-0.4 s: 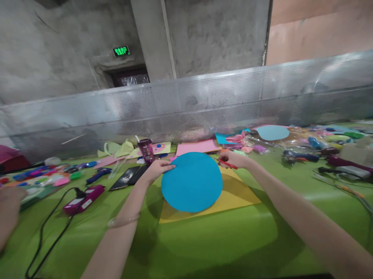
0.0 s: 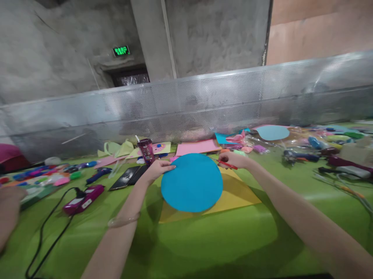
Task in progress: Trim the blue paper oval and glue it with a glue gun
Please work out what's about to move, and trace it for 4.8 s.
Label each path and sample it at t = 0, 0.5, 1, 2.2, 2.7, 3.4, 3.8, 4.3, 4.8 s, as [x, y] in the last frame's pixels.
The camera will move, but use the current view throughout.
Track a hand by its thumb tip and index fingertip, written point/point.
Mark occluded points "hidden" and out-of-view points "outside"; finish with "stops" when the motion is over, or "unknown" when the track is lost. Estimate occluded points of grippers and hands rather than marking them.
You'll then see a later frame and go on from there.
blue paper oval: [192, 183] [192, 185] [192, 186] [192, 189] [191, 191] [182, 171] [173, 159] [189, 187] [192, 160]
red-handled scissors: [223, 163] [223, 164] [223, 164] [222, 165] [222, 166] [227, 167] [218, 152] [211, 155] [221, 144]
left hand: [176, 167]/[178, 166] [176, 167]/[178, 167] [177, 168]/[178, 169] [178, 170]/[179, 172] [178, 171]/[179, 171] [164, 154]/[165, 151] [162, 150]/[165, 148] [180, 161]/[181, 158] [176, 159]/[178, 159]
right hand: [222, 165]/[222, 166] [222, 166]/[223, 167] [223, 166]/[223, 167] [223, 167]/[222, 169] [225, 167]/[224, 169] [222, 170]/[229, 174] [216, 154]/[216, 158] [206, 162]/[209, 158] [214, 148]/[219, 147]

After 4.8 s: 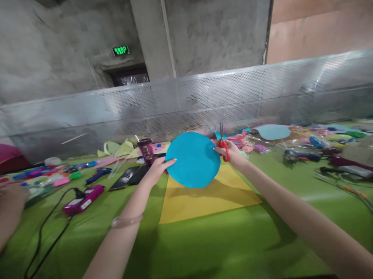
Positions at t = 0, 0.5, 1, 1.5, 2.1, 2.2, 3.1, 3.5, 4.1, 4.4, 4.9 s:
blue paper oval: [193, 160] [187, 153] [187, 153] [188, 154] [188, 155] [188, 155] [191, 158] [190, 155] stops
red-handled scissors: [222, 144] [220, 149] [219, 150] [219, 151] [220, 153] [220, 153] [220, 150] [220, 152] stops
left hand: [176, 159]/[178, 159] [171, 155]/[171, 154] [171, 155]/[171, 154] [171, 156]/[172, 154] [171, 156]/[172, 156] [171, 157]/[172, 156] [173, 157]/[174, 161] [172, 156]/[173, 157] stops
right hand: [214, 147]/[219, 147] [216, 152]/[219, 154] [216, 157]/[217, 155] [217, 158]/[218, 155] [217, 159]/[218, 156] [217, 159]/[219, 156] [215, 154]/[218, 154] [216, 158]/[218, 156] stops

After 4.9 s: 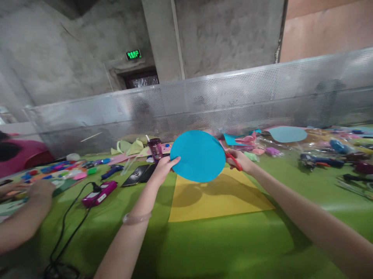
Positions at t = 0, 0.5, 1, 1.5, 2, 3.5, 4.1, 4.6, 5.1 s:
blue paper oval: [198, 156] [198, 156] [198, 157] [198, 157] [198, 157] [193, 155] [191, 153] [189, 150] [188, 150]
red-handled scissors: [229, 156] [230, 155] [230, 156] [230, 156] [230, 156] [230, 156] [224, 159] [222, 161] [219, 164]
left hand: [181, 157]/[182, 157] [180, 158]/[182, 158] [180, 158]/[182, 157] [181, 158]/[182, 158] [181, 158]/[181, 159] [177, 154]/[177, 153] [174, 153]/[174, 150] stops
right hand: [226, 161]/[225, 159] [227, 160]/[227, 158] [226, 161]/[228, 158] [226, 161]/[226, 158] [226, 161]/[225, 158] [226, 160]/[228, 157] [220, 163]/[224, 163] [218, 165]/[221, 165] [213, 165]/[216, 167]

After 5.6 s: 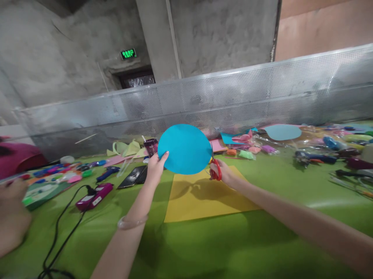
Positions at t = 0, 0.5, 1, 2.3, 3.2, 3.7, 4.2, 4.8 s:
blue paper oval: [185, 149] [186, 149] [185, 149] [185, 149] [175, 141] [165, 141] [164, 141] [157, 137]
red-handled scissors: [214, 164] [214, 164] [214, 164] [215, 164] [227, 149] [227, 153] [238, 162] [242, 161]
yellow paper sheet: [212, 193] [212, 193] [212, 193] [212, 193] [212, 193] [212, 193] [212, 193] [197, 198]
left hand: [168, 152]/[169, 149] [168, 152]/[169, 150] [168, 152]/[170, 151] [169, 151]/[170, 151] [161, 151]/[161, 152] [161, 159]/[162, 156] [160, 160]/[160, 156] [151, 154]/[151, 152]
right hand: [209, 166]/[212, 165] [209, 166]/[212, 167] [209, 167]/[212, 167] [210, 166]/[212, 167] [218, 151]/[224, 155] [226, 160]/[233, 159] [230, 161]/[232, 159] [213, 173]/[215, 171]

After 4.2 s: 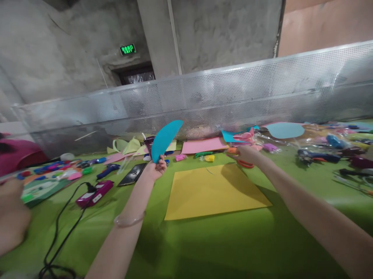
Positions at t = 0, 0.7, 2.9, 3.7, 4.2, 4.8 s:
blue paper oval: [165, 139] [157, 134] [195, 181] [194, 179] [203, 189] [204, 192]
red-handled scissors: [240, 160] [244, 159] [228, 141] [238, 154] [243, 160] [243, 160]
yellow paper sheet: [213, 190] [198, 197] [220, 189] [220, 189] [230, 192] [224, 173]
left hand: [161, 157]/[161, 154] [151, 151]/[151, 149] [187, 155]/[185, 153] [186, 167]/[185, 160] [199, 185]/[193, 172] [198, 204]/[199, 185]
right hand: [232, 159]/[233, 157] [214, 171]/[217, 169] [225, 149]/[224, 149] unknown

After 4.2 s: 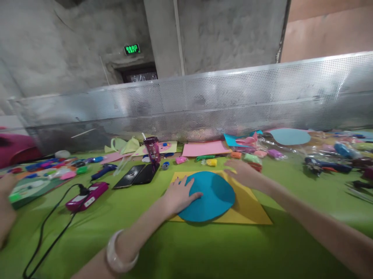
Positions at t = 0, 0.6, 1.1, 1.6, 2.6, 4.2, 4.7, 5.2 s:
blue paper oval: [206, 197] [207, 200] [209, 198] [218, 195] [217, 190] [214, 193] [209, 193] [201, 174]
red-handled scissors: [249, 165] [249, 165] [249, 165] [249, 165] [249, 165] hidden [244, 167] [230, 157]
yellow paper sheet: [238, 203] [230, 180] [186, 198] stops
left hand: [201, 192]/[194, 177] [201, 214]/[201, 192] [204, 233]/[207, 200] [202, 208]/[208, 187] [195, 196]/[196, 174] [200, 180]/[194, 173] [200, 177]/[194, 173] [191, 158]/[191, 161]
right hand: [225, 170]/[224, 169] [227, 223]/[217, 197] [236, 241]/[219, 201] [243, 218]/[228, 197] [242, 198]/[230, 192] unknown

